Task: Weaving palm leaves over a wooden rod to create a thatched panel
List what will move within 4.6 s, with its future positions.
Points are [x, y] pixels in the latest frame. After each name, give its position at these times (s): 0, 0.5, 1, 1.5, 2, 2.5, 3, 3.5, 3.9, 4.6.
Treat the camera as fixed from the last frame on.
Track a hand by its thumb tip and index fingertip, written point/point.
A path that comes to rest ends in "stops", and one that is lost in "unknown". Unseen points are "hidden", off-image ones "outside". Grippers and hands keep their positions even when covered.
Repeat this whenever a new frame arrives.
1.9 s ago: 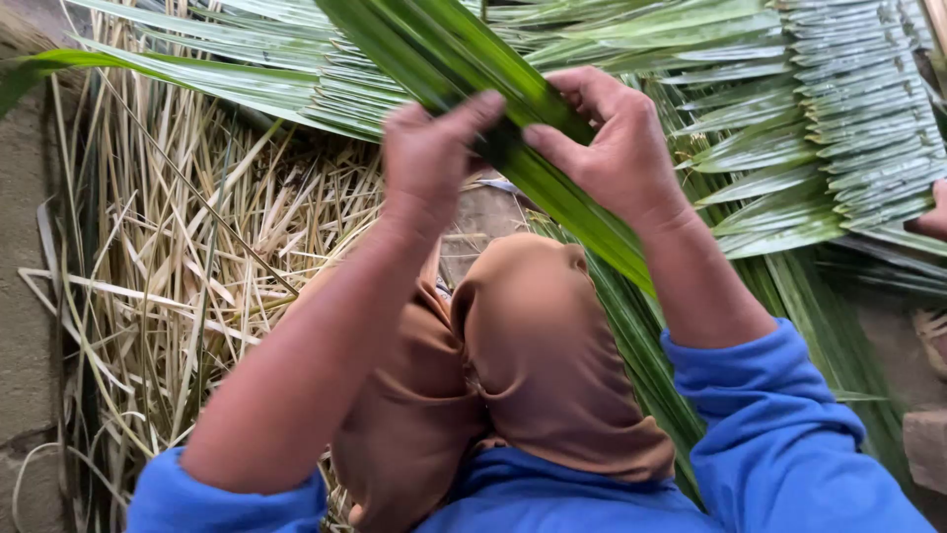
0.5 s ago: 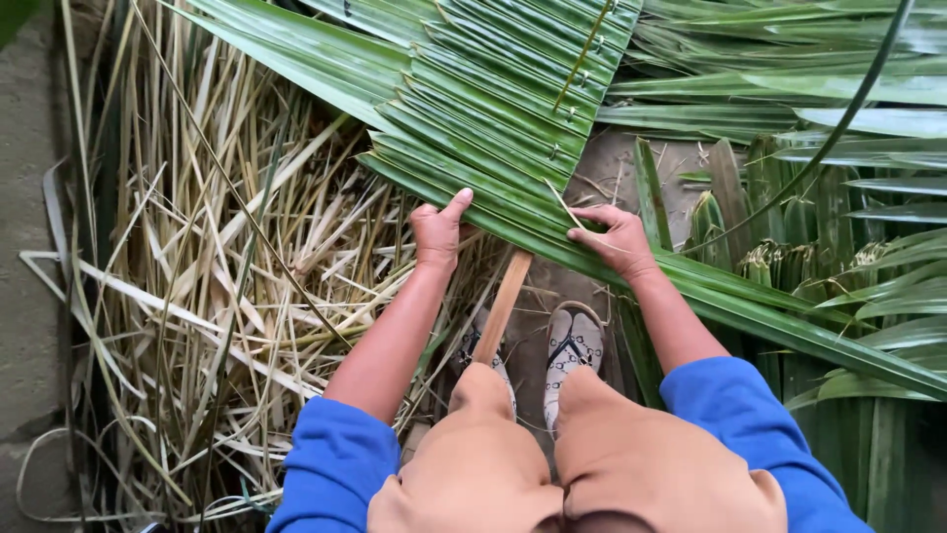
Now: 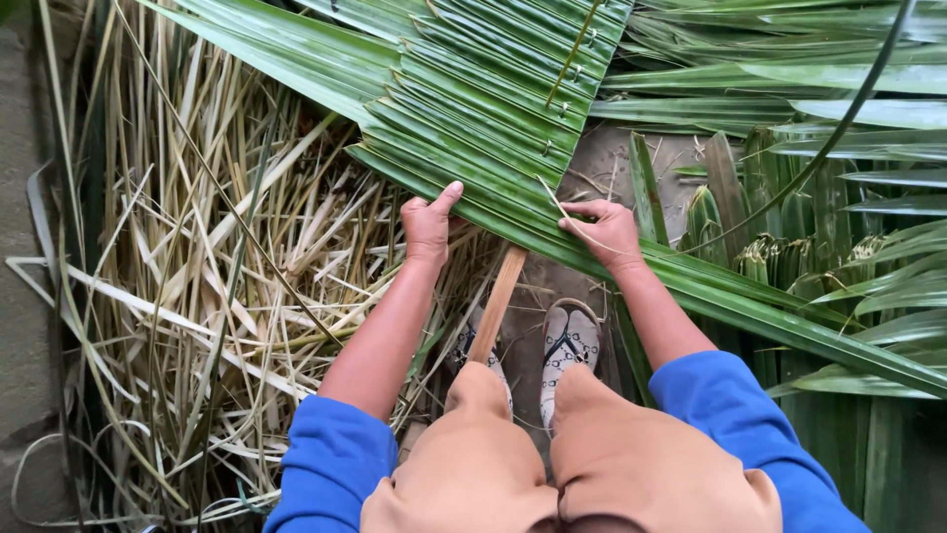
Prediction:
bunch of green palm leaves: [545, 230] [546, 233] [546, 229] [539, 232] [543, 234] [539, 235] [518, 224] [448, 203] [415, 215] [418, 223]
left hand: [452, 185]/[447, 189] [449, 189]/[442, 190] [452, 186]/[445, 188] [514, 213]/[501, 222] [524, 218]/[508, 229] [522, 220]/[510, 235] [523, 213]/[497, 228] [435, 176]/[414, 199] [428, 192]/[412, 201] [421, 198]/[415, 221]
right hand: [560, 225]/[565, 207] [559, 228]/[565, 209] [559, 228]/[564, 209] [554, 226]/[559, 210] [562, 231]/[566, 212] [551, 233]/[554, 227] [535, 203]/[536, 205] [538, 204]/[538, 206] [543, 211]/[542, 210] [547, 216]/[541, 212]

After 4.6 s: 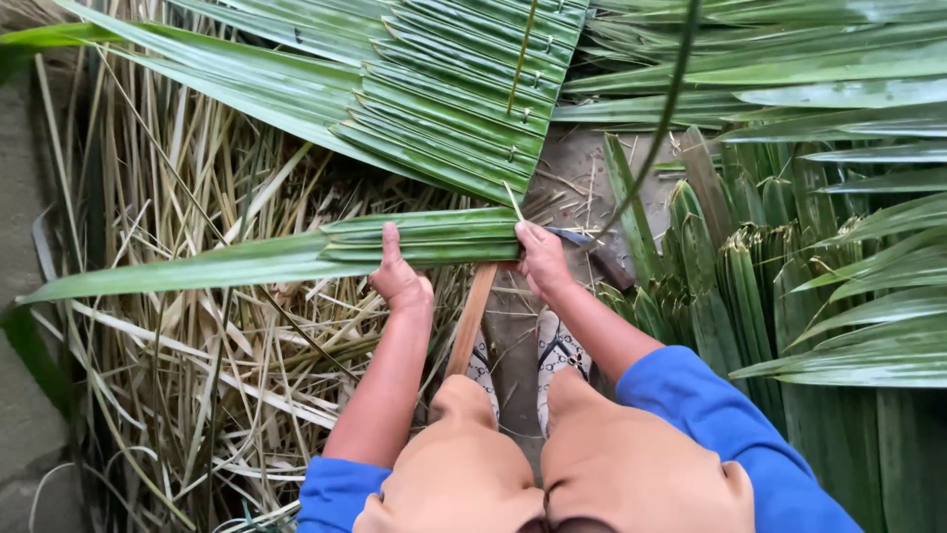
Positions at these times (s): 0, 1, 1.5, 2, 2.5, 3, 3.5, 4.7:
bunch of green palm leaves: [392, 241] [404, 194] [403, 200] [402, 193] [408, 194] [404, 195] [405, 194] [356, 178]
thatched palm panel on wooden rod: [459, 83] [459, 83] [452, 96] [451, 83] [461, 87] [453, 92] [457, 86] [413, 76]
long thin stitching strip: [658, 141] [658, 141] [748, 179] [569, 323] [531, 171] [521, 168] [539, 289] [329, 260]
left hand: [390, 218]/[389, 240] [479, 190]/[452, 197] [477, 192]/[453, 199] [469, 198]/[450, 196] [478, 192]/[456, 196] [476, 191]/[455, 195] [476, 190]/[455, 197] [423, 153]/[406, 183]
right hand: [520, 222]/[515, 218] [520, 216]/[520, 218] [511, 119]/[512, 109] [551, 90]/[551, 93] [521, 199]/[521, 197] [510, 200]/[510, 198] [502, 205]/[506, 201] [475, 244]/[470, 226]

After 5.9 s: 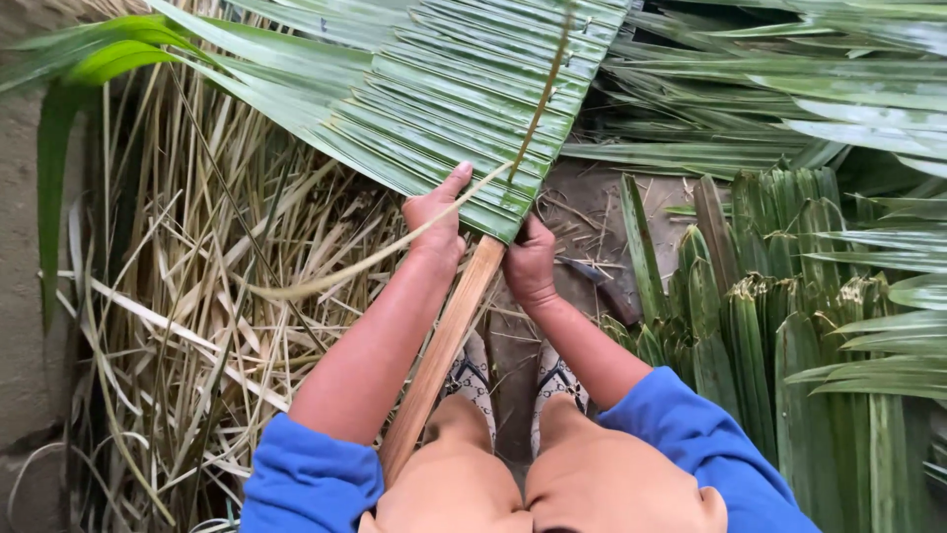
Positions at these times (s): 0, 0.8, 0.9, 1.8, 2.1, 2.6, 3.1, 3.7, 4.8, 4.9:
bunch of green palm leaves: [407, 175] [408, 181] [407, 180] [433, 208] [423, 205] [429, 204] [421, 203] [432, 161] [441, 161] [440, 161]
thatched palm panel on wooden rod: [466, 92] [474, 85] [473, 84] [491, 111] [479, 104] [483, 112] [486, 88] [483, 78] [492, 88] [491, 88]
long thin stitching strip: [363, 266] [498, 266] [498, 274] [528, 238] [603, 213] [586, 222] [556, 199] [571, 160] [548, 168] [551, 155]
left hand: [480, 163]/[450, 189] [485, 185]/[465, 205] [485, 187]/[466, 206] [494, 214]/[487, 226] [509, 220]/[492, 227] [511, 215]/[495, 221] [502, 210]/[490, 221] [518, 168]/[504, 179] [525, 180]/[512, 196] [525, 179]/[512, 196]
right hand: [491, 224]/[496, 216] [499, 224]/[505, 219] [500, 224]/[504, 220] [791, 189]/[860, 138] [600, 128]/[596, 111] [527, 156]/[527, 155] [540, 165]/[556, 153] [544, 193]/[548, 182] [512, 222]/[521, 193] [518, 214]/[520, 195]

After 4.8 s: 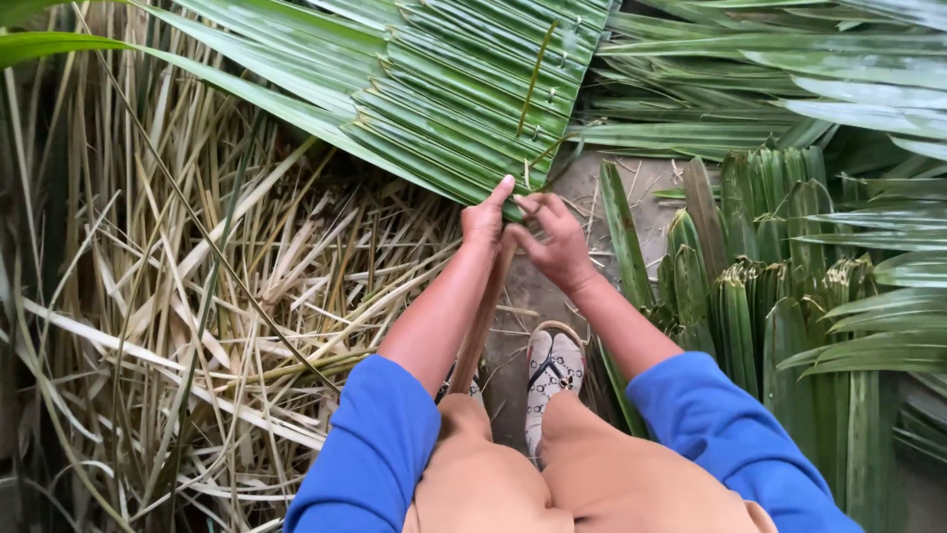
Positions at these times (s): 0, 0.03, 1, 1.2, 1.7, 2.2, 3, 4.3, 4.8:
bunch of green palm leaves: [422, 166] [420, 166] [427, 166] [431, 170] [428, 167] [429, 171] [435, 165] [399, 176] [399, 176]
thatched palm panel on wooden rod: [473, 86] [472, 86] [470, 92] [474, 94] [471, 94] [471, 97] [486, 82] [441, 129] [441, 129]
long thin stitching strip: [536, 170] [539, 156] [523, 208] [533, 195] [522, 234] [537, 236] [558, 234] stops
long green palm leaf: hidden hidden hidden hidden hidden hidden hidden [660, 446] [617, 401]
left hand: [512, 184]/[498, 200] [512, 183]/[499, 199] [515, 179]/[499, 200] [514, 181]/[505, 202] [516, 179]/[500, 193] [516, 176]/[501, 192] [487, 191]/[475, 213] [338, 385]/[342, 361] [484, 372]/[478, 329]
right hand: [504, 233]/[513, 202] [510, 225]/[512, 204] [493, 302]/[490, 289] [501, 272]/[502, 228] [490, 302]/[480, 280] [522, 252]/[517, 282] [491, 366]/[506, 278] [652, 419]/[672, 403] [607, 388]/[596, 385]

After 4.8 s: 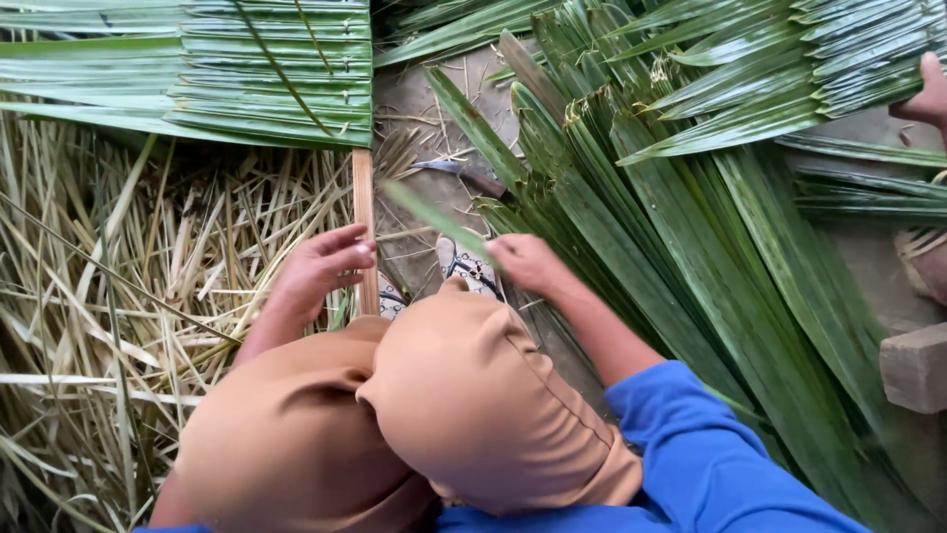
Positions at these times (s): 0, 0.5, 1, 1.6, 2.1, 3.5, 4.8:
long green palm leaf: [511, 259] [497, 285] [512, 268] [493, 271] [418, 261] [402, 198] [408, 193]
long green palm leaf: hidden hidden [621, 231] [564, 236] [423, 245] [401, 184] [408, 180]
left hand: [365, 252]/[359, 227] [377, 229]/[372, 230] [371, 223]/[369, 225] [373, 229]/[373, 224] [379, 234]/[377, 227] [289, 185]/[294, 196] [283, 171]/[285, 188]
right hand: [494, 249]/[492, 255] [566, 229]/[573, 212] [608, 219]/[614, 212] [521, 203]/[525, 200] [388, 219]/[392, 212] [404, 190]/[389, 169] [397, 181]/[385, 167]

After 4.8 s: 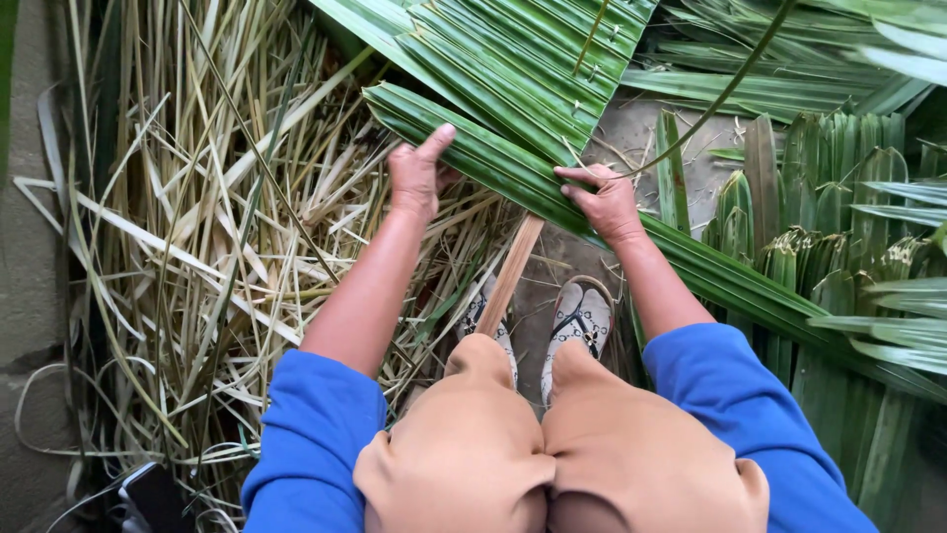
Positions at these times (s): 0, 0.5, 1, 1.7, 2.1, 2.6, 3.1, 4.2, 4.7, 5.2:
long green palm leaf: [570, 212] [566, 208] [567, 206] [545, 194] [521, 185] [427, 133] [425, 141] [418, 160] [417, 187] [426, 145]
long green palm leaf: [577, 198] [574, 197] [575, 196] [553, 184] [527, 172] [435, 121] [434, 129] [426, 148] [427, 172] [435, 132]
left hand: [450, 128]/[437, 142] [543, 180]/[525, 184] [542, 184]/[526, 195] [537, 171]/[518, 182] [536, 173]/[516, 196] [472, 135]/[447, 135] [459, 135]/[445, 147] [454, 151]/[438, 153] [455, 166]/[435, 167] [482, 136]/[465, 146]
right hand: [562, 191]/[559, 171] [560, 190]/[557, 170] [567, 197]/[569, 184] [556, 178]/[557, 177] [557, 170]/[559, 169] [559, 172]/[562, 172] [560, 174]/[563, 169] [556, 181]/[556, 178] [560, 184]/[558, 178] [566, 171]/[563, 167]

